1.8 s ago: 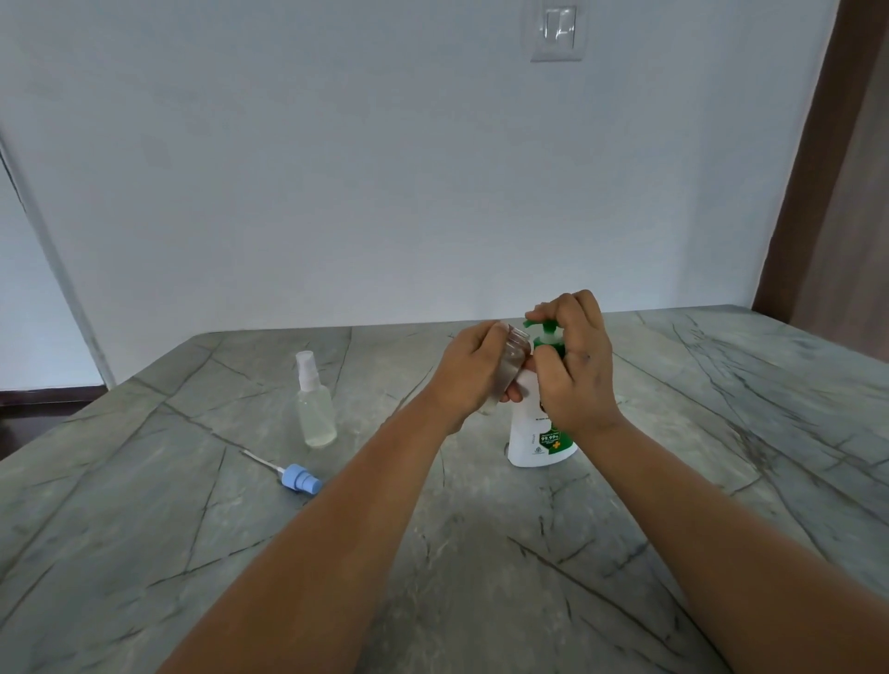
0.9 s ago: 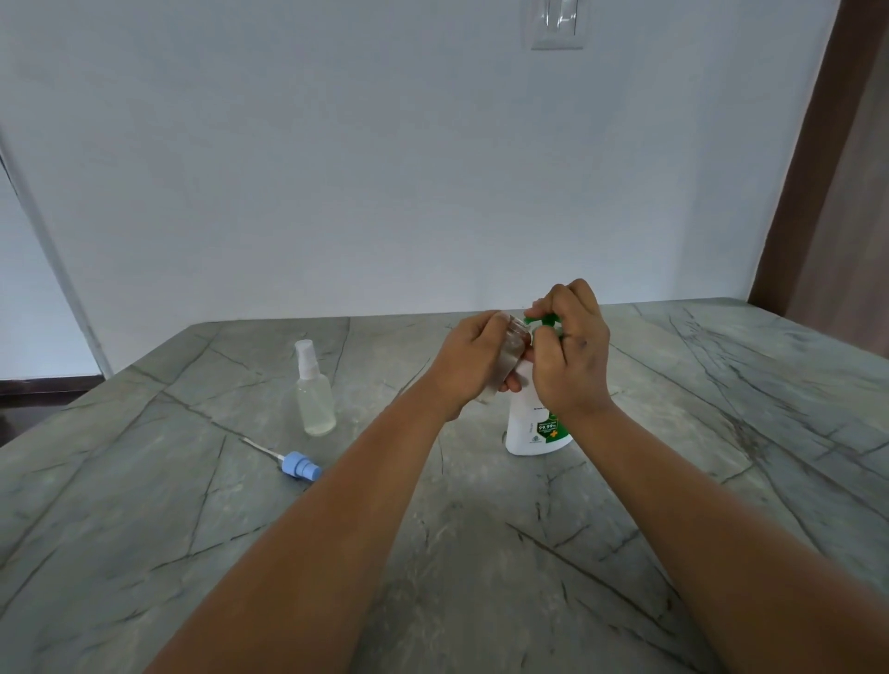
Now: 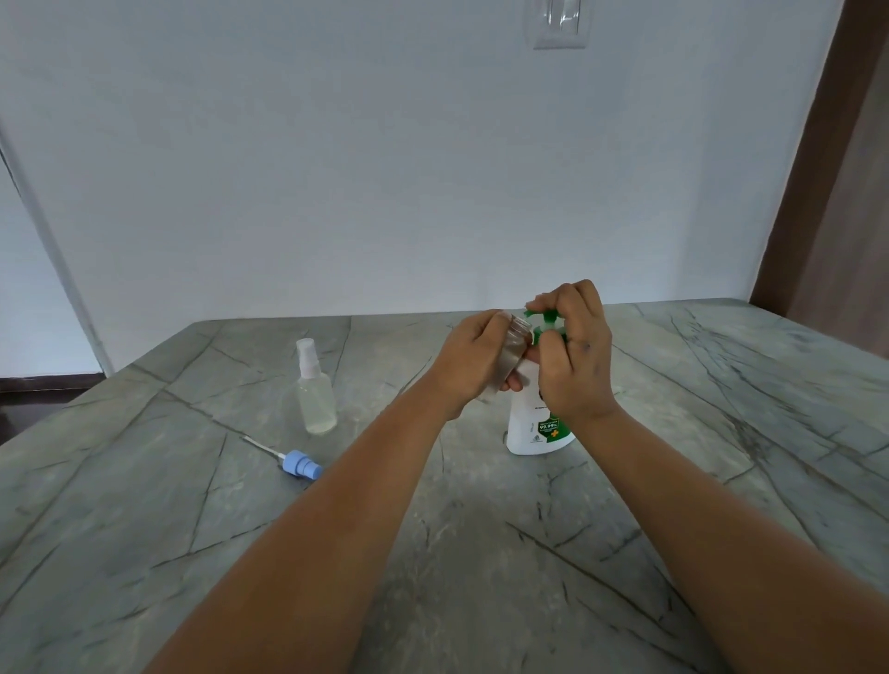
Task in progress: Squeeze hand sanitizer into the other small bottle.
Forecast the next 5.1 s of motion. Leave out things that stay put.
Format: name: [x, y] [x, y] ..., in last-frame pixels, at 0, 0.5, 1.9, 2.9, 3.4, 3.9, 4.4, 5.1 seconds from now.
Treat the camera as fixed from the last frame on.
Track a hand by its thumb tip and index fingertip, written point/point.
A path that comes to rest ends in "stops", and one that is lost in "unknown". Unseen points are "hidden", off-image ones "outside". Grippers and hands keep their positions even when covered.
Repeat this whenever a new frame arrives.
small clear refill bottle: [508, 354] [508, 354] [509, 354] [510, 352] [510, 351] [510, 351] [504, 346] [478, 344]
left hand: [503, 315]/[525, 338] [504, 315]/[525, 340] [504, 318]/[523, 343] [504, 317]/[526, 342] [503, 314]/[525, 340] [502, 314]/[523, 340] [490, 308]/[513, 335] [482, 340]/[488, 335]
right hand: [550, 329]/[533, 309] [552, 328]/[534, 311] [551, 327]/[538, 318] [552, 326]/[536, 315] [550, 333]/[533, 310] [550, 335]/[534, 307] [548, 338]/[535, 306] [520, 356]/[533, 297]

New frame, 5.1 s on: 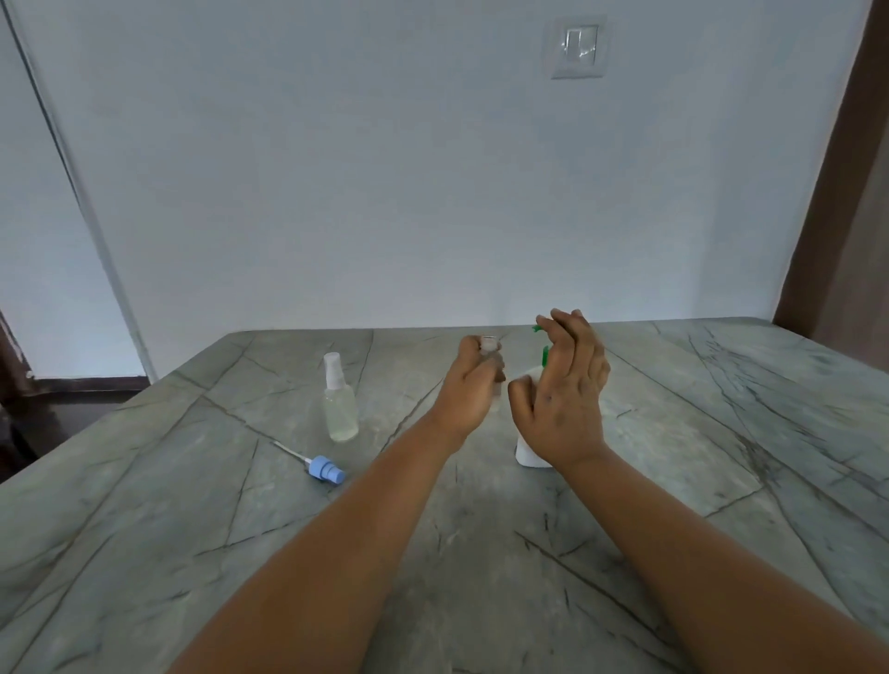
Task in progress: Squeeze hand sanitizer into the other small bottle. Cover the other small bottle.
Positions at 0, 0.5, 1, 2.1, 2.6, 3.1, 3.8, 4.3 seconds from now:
small clear refill bottle: [490, 361] [438, 402] stops
blue spray cap with dip tube: [322, 468] [322, 468] [322, 468] [444, 354] [465, 322] [436, 358] [432, 361] [435, 367]
left hand: [495, 358]/[500, 353] [454, 408]/[438, 376] [460, 406]/[421, 368] [341, 398]/[338, 391] [451, 405]/[406, 372] [441, 397]/[425, 375] [444, 399]/[431, 375] [442, 400]/[432, 374]
right hand: [530, 374]/[543, 319] [493, 401]/[492, 330] [482, 411]/[460, 371] [431, 354]/[432, 350] [452, 317]/[455, 324] [434, 364]/[426, 346] [428, 364]/[425, 355] [439, 354]/[427, 350]

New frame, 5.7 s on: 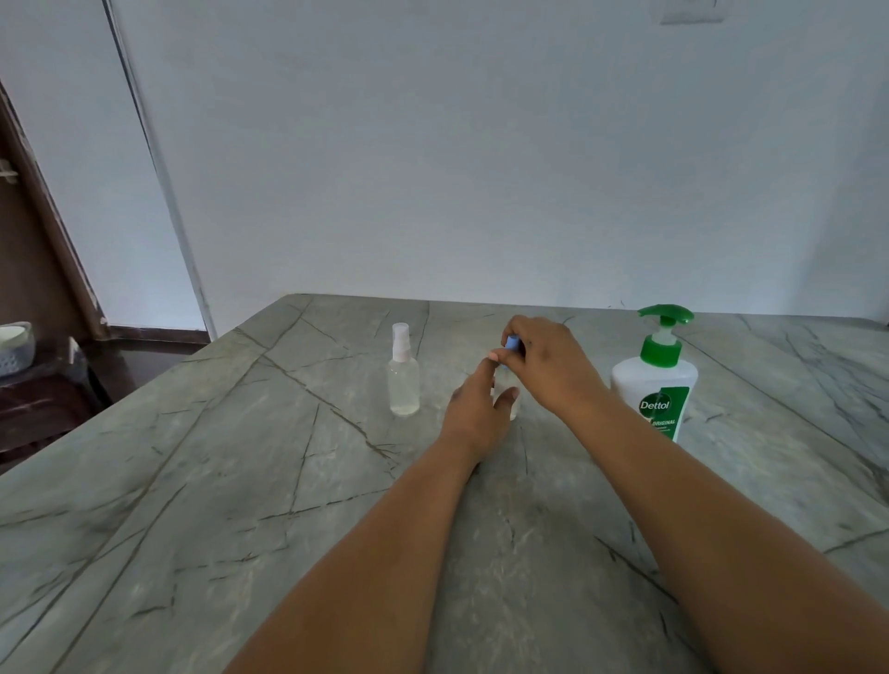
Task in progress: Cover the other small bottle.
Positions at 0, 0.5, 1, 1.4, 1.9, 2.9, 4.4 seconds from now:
small clear refill bottle: [507, 389] [505, 390] [505, 392] [504, 391] [505, 392] [493, 399] [474, 391]
blue spray cap with dip tube: [513, 345] [510, 349] [508, 352] [508, 346] [504, 348] [498, 356] [478, 350]
left hand: [512, 383]/[499, 349] [512, 383]/[502, 362] [510, 385]/[502, 362] [509, 383]/[499, 360] [507, 385]/[496, 365] [593, 405]/[566, 354] [400, 404]/[371, 366]
right hand: [495, 349]/[509, 350] [493, 359]/[506, 346] [505, 364]/[496, 342] [496, 357]/[498, 322] [504, 359]/[501, 342] [734, 274]/[728, 276] [473, 403]/[486, 385]

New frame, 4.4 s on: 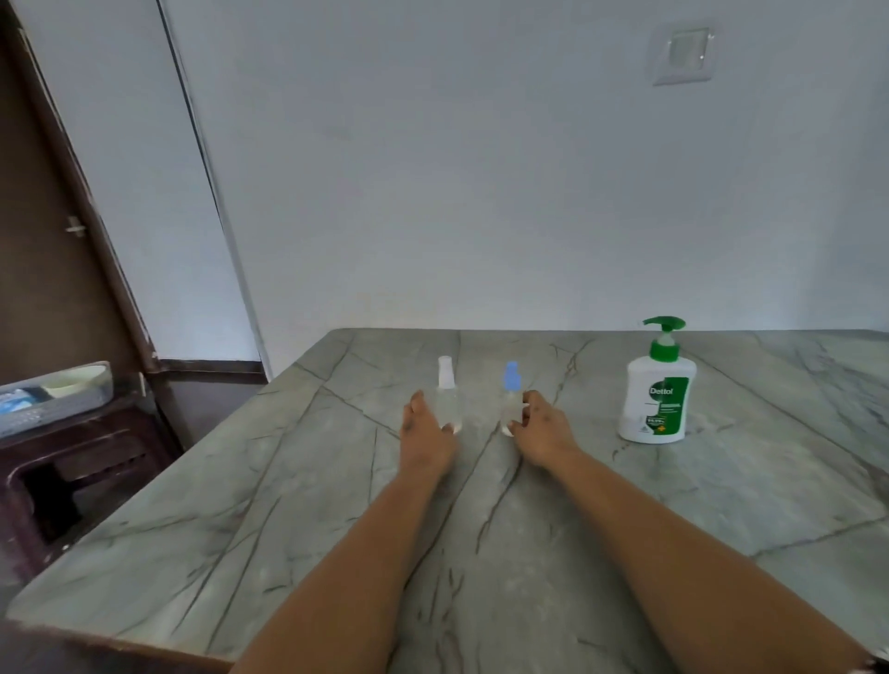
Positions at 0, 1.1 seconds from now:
small clear refill bottle: [511, 411] [499, 361]
blue spray cap with dip tube: [513, 377] [500, 335]
small spray bottle with white cap: [447, 399] [479, 353]
left hand: [448, 424]/[421, 392] [485, 371]/[464, 352]
right hand: [509, 421]/[519, 405] [493, 373]/[510, 357]

